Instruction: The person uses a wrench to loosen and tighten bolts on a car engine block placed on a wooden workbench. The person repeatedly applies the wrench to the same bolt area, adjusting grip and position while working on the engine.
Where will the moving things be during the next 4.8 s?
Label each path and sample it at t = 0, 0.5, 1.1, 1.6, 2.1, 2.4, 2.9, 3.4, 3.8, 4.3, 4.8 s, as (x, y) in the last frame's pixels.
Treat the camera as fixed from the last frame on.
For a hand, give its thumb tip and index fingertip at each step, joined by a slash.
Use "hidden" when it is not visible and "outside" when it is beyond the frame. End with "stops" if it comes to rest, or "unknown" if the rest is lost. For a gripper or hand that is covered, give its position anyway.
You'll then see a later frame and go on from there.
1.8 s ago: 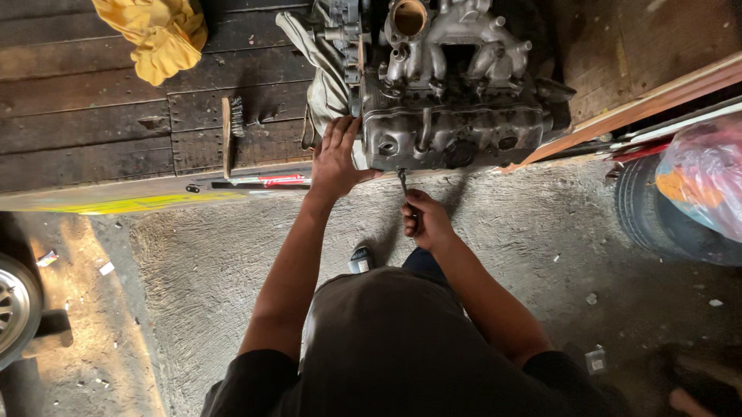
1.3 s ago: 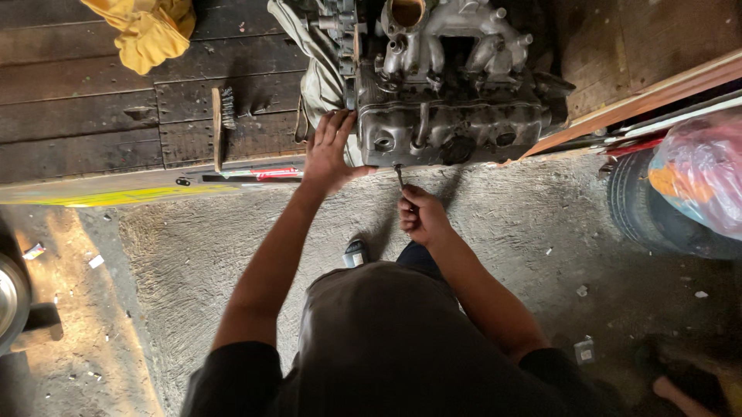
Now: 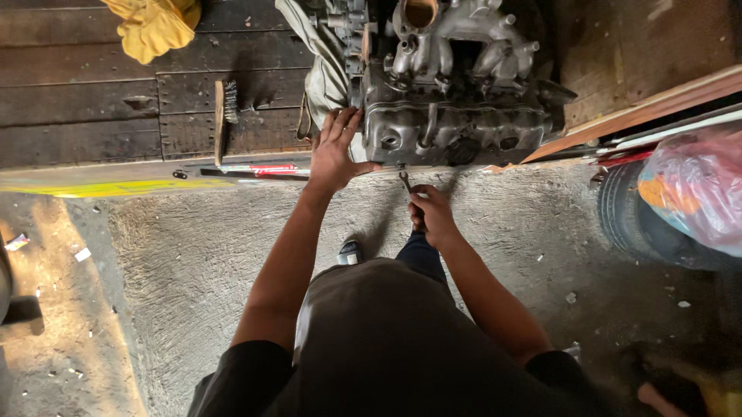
metal open-end wrench: (409, 188) (404, 184) (405, 184) (411, 181) (418, 175) (419, 187) (403, 185) stops
right hand: (414, 195)/(412, 195) (408, 192)/(409, 193) (410, 188)/(410, 192) (415, 189)/(414, 188) (423, 183)/(427, 179) (423, 192)/(421, 188) (409, 195)/(405, 191) (411, 193)/(410, 193) stops

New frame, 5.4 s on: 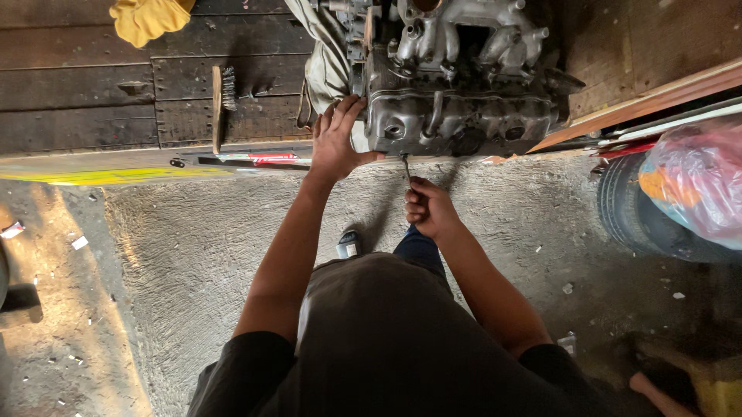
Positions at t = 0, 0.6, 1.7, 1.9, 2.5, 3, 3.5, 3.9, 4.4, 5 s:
right hand: (414, 183)/(412, 183) (415, 183)/(412, 182) (423, 175)/(427, 170) (424, 177)/(427, 171) (414, 183)/(411, 183) (414, 179)/(410, 184) (417, 177)/(414, 184) (421, 174)/(428, 174) (419, 178)/(418, 183) (418, 176)/(414, 182)

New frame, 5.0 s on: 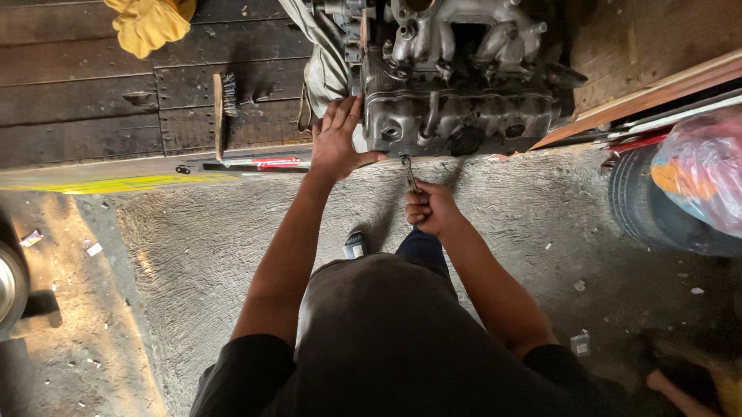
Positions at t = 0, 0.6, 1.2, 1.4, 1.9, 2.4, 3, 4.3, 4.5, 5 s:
right hand: (417, 180)/(413, 185) (414, 176)/(415, 179) (417, 186)/(417, 185) (416, 181)/(412, 185) (417, 177)/(414, 184) (418, 178)/(415, 186) (418, 175)/(424, 174) (416, 184)/(417, 182) stops

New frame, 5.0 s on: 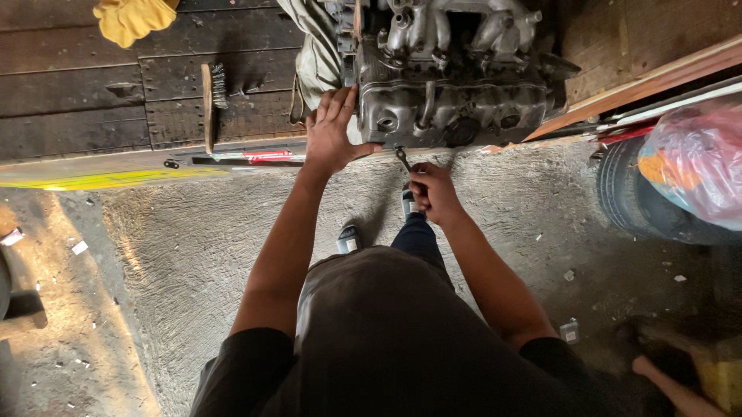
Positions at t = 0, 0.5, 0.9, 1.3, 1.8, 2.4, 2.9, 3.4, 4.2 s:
left hand: (381, 156)/(353, 86) (380, 156)/(352, 85) (381, 153)/(354, 83) (379, 153)/(351, 84) (381, 155)/(351, 84) (376, 154)/(350, 86) (372, 156)/(343, 89) stops
right hand: (413, 174)/(414, 174) (408, 173)/(411, 172) (420, 165)/(421, 159) (422, 169)/(430, 166) (409, 173)/(409, 168) (409, 172)/(409, 163) (411, 167)/(412, 158) (411, 164)/(411, 158) (404, 173)/(405, 167)

